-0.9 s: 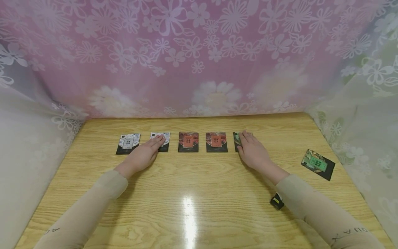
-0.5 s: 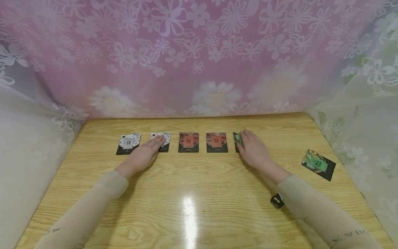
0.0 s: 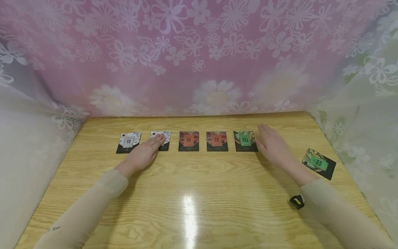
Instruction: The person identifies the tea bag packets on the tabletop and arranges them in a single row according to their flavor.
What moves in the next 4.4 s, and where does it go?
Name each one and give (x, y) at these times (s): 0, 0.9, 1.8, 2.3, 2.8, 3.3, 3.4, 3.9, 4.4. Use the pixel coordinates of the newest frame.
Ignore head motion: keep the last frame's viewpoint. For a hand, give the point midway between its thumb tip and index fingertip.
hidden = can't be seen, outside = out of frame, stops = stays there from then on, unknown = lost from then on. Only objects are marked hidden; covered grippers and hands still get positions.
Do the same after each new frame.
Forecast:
green and black tea bag packet: (319, 164) (319, 164) (315, 161) (306, 156) (295, 150) (284, 144) (282, 143) (273, 139) (273, 138)
right hand: (261, 133) (307, 147) (314, 156) (304, 153) (294, 147) (283, 141) (281, 140) (274, 136) (276, 135)

